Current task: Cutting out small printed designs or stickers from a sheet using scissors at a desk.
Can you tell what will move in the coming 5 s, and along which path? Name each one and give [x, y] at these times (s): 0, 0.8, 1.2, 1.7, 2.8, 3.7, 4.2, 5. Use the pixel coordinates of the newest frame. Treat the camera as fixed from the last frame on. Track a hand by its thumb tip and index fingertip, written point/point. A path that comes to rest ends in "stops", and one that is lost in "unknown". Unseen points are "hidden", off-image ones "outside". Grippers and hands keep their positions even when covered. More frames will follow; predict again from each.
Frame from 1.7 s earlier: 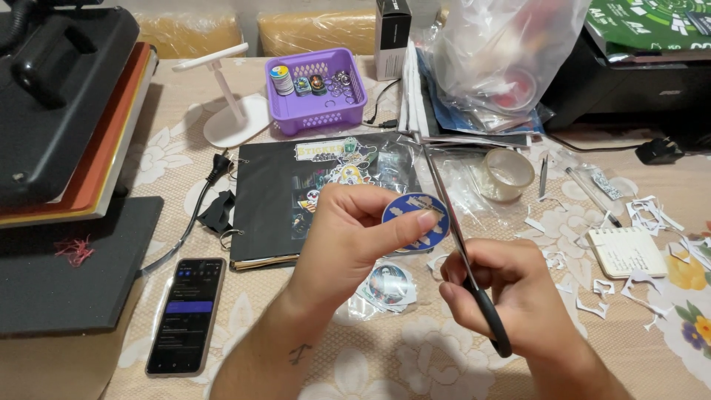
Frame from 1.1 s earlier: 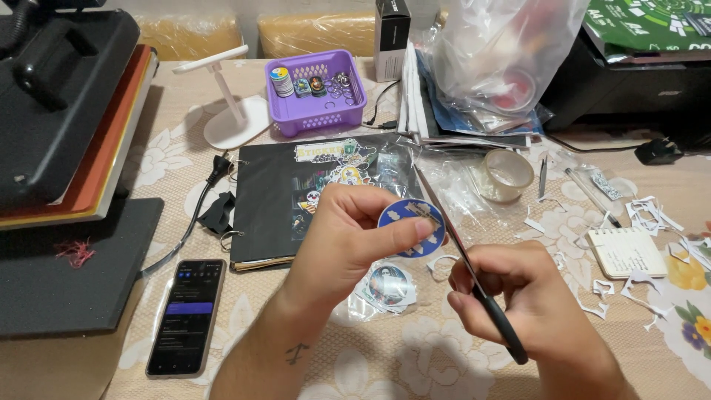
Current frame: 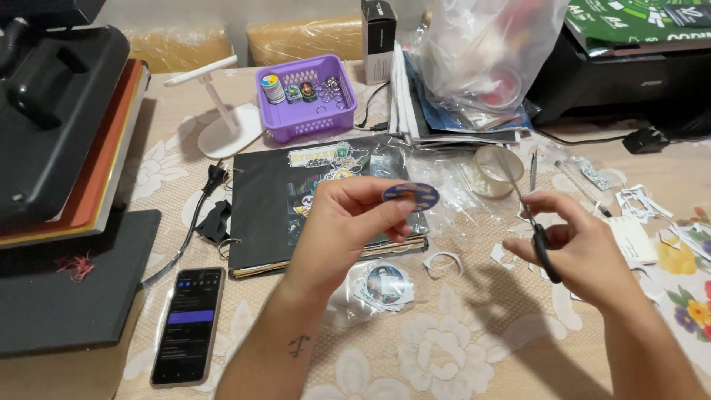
black-handled scissors: [531, 222] [544, 268] stops
round blue sticker: [410, 197] [463, 222] [510, 198] [488, 215] [426, 183] [348, 162] stops
smartphone: [188, 326] [188, 326] [188, 326] [188, 326] [188, 326] [188, 326] [191, 311] [206, 269]
large clear plastic sleeve: [442, 187] [442, 187] [442, 187] [442, 187] [432, 189] [428, 186] [421, 190] [419, 190]
left hand: [412, 207]/[419, 192] [455, 229]/[453, 226] [486, 230]/[462, 213] [466, 232]/[451, 224] [456, 225]/[452, 231] [331, 263]/[306, 230] [214, 325]/[152, 301] [224, 298]/[187, 267]
right hand: [509, 249]/[521, 207] [468, 222]/[474, 204] [518, 198]/[519, 198] [492, 213]/[494, 204] [430, 177]/[425, 165] [404, 167]/[396, 151] [451, 193]/[443, 181] [462, 196]/[458, 192]

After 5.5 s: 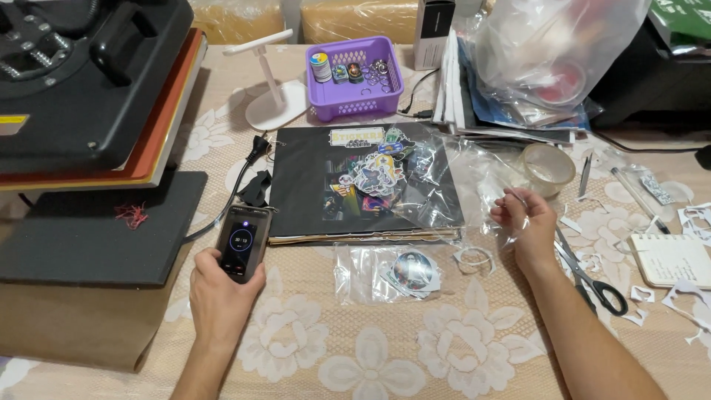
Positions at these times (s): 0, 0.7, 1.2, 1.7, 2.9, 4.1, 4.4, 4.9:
smartphone: [241, 244] [225, 268] [225, 267] [225, 267] [225, 267] [230, 264] [230, 263] [227, 269]
left hand: [262, 270]/[218, 257] [246, 314]/[219, 270] [219, 313]/[189, 269] [209, 332]/[202, 303] [244, 322]/[185, 286] [247, 285]/[218, 241] [246, 285]/[225, 243] [246, 311]/[198, 264]
right hand: [507, 198]/[504, 192] [493, 204]/[489, 200] [487, 207]/[484, 203] stops

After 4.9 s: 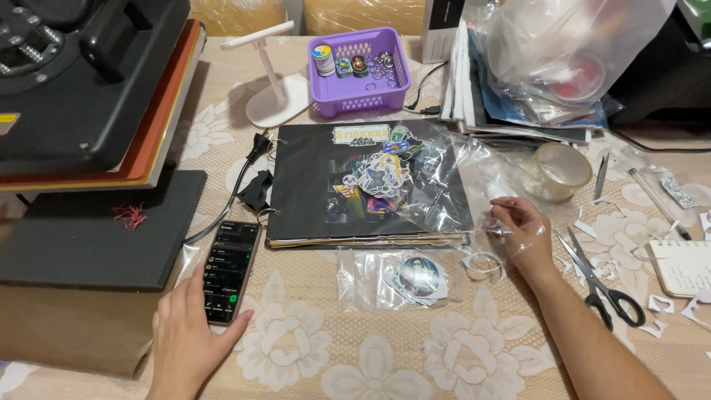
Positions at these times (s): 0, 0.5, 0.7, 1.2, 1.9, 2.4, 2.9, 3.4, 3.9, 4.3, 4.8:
smartphone: [228, 271] [216, 261] [275, 233] [300, 224] stops
ring-shaped white paper scrap: [482, 266] [482, 266] [482, 266] [482, 266] [482, 266] [482, 266] [482, 266] [482, 266] [485, 266] [504, 260] [529, 253]
left hand: [247, 314]/[198, 266] [236, 300]/[175, 276] [291, 279]/[246, 247] [311, 286]/[264, 237] [312, 286]/[307, 256] [312, 286]/[308, 260] [348, 267]/[312, 211] [429, 289]/[420, 247] [422, 299]/[422, 264] [425, 307]/[425, 261] [410, 279]/[416, 276]
right hand: [495, 209]/[491, 204] [495, 209]/[491, 204] [496, 210]/[491, 205] [493, 211]/[490, 205] [495, 210]/[491, 205] [494, 210]/[490, 205] [490, 211]/[490, 203] [521, 213]/[515, 207] [512, 279]/[506, 271] [484, 264]/[512, 240] [462, 290]/[454, 283]

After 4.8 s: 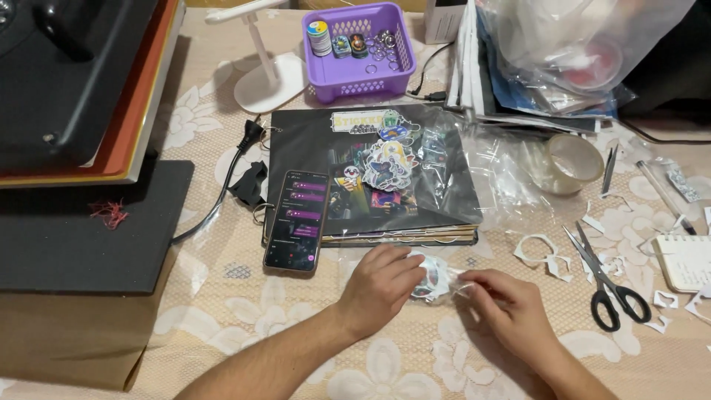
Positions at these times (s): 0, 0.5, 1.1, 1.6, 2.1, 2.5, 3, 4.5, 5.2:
black-handled scissors: [599, 274] [599, 274] [599, 274] [599, 274] [599, 274] [599, 274] [599, 274] [634, 265] [558, 276]
small dark sticker on white paper: hidden hidden hidden hidden hidden [435, 261] [490, 265] [524, 236] [540, 262]
small clear bag of stickers: [409, 277] [408, 277] [401, 271] [400, 271] [404, 268] [405, 269] [371, 271] stops
left hand: [416, 278]/[424, 275] [423, 282]/[425, 274] [425, 297]/[421, 235] [428, 305]/[425, 231] [425, 302]/[412, 228] [425, 300]/[416, 231] [457, 275]/[450, 225] [524, 241]/[522, 225] [535, 266]/[521, 272]
right hand: [471, 288]/[461, 281] [481, 281]/[488, 277] [438, 267]/[433, 260] [410, 281]/[430, 274] [422, 275]/[447, 266] [438, 263]/[447, 271] [501, 276]/[497, 274] [574, 294]/[597, 263] [509, 294]/[515, 287]

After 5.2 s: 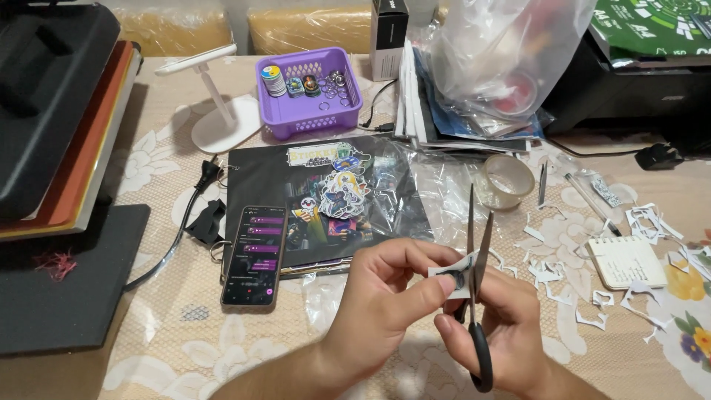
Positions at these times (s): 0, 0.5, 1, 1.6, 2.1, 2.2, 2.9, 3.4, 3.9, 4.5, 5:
black-handled scissors: [475, 291] [477, 292] [475, 291] [473, 292] [475, 294] [475, 293] [471, 294] [473, 293] [467, 292] [459, 295] [471, 290]
small dark sticker on white paper: [455, 279] [456, 283] [455, 283] [454, 281] [451, 281] [449, 279] [437, 265] [439, 266] [430, 256] [431, 246] [451, 240]
left hand: [452, 284]/[441, 290] [455, 287]/[440, 293] [455, 288]/[436, 294] [454, 288]/[441, 289] [451, 284]/[440, 283] [449, 278]/[447, 273] [439, 264]/[426, 270] [443, 267]/[429, 274] [435, 258]/[431, 260] [440, 256]/[439, 246] [434, 251]/[433, 249]
right hand: [438, 312]/[446, 305] [437, 308]/[450, 311] [435, 308]/[448, 308] [438, 306]/[447, 307] [442, 309]/[445, 299] [444, 309]/[459, 318] [434, 314]/[451, 314] [437, 312]/[452, 312] [435, 314]/[453, 317] [429, 316]/[446, 323] [436, 313]/[452, 318]

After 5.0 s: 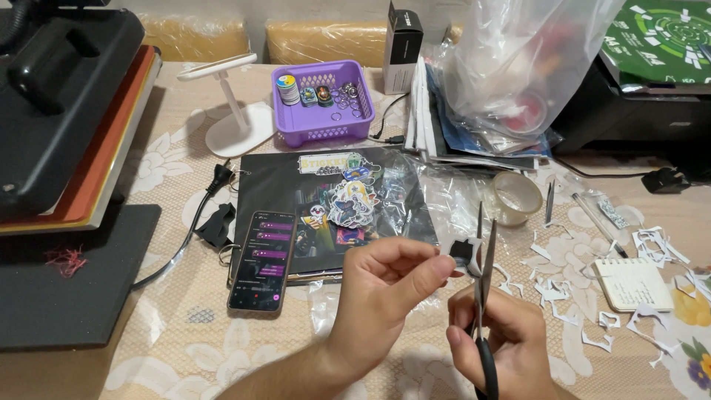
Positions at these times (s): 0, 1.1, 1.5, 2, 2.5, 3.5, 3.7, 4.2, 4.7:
black-handled scissors: [481, 306] [474, 310] [461, 313] [466, 311] [461, 312] [456, 313] [458, 312] [462, 313] [468, 310]
small dark sticker on white paper: [464, 254] [460, 262] [461, 265] [462, 265] [459, 277] [455, 273] [459, 273] stops
left hand: [447, 265]/[445, 262] [447, 272]/[445, 271] [448, 269]/[446, 267] [453, 279]/[453, 275] [450, 290]/[451, 293] [449, 268]/[448, 277] [448, 269]/[447, 275] stops
right hand: [447, 327]/[462, 332] [442, 333]/[461, 337] [433, 339]/[451, 343] [436, 336]/[453, 342] [431, 338]/[450, 341] [429, 338]/[447, 339] [431, 336]/[449, 340] [435, 339]/[453, 339] [437, 336]/[453, 338]

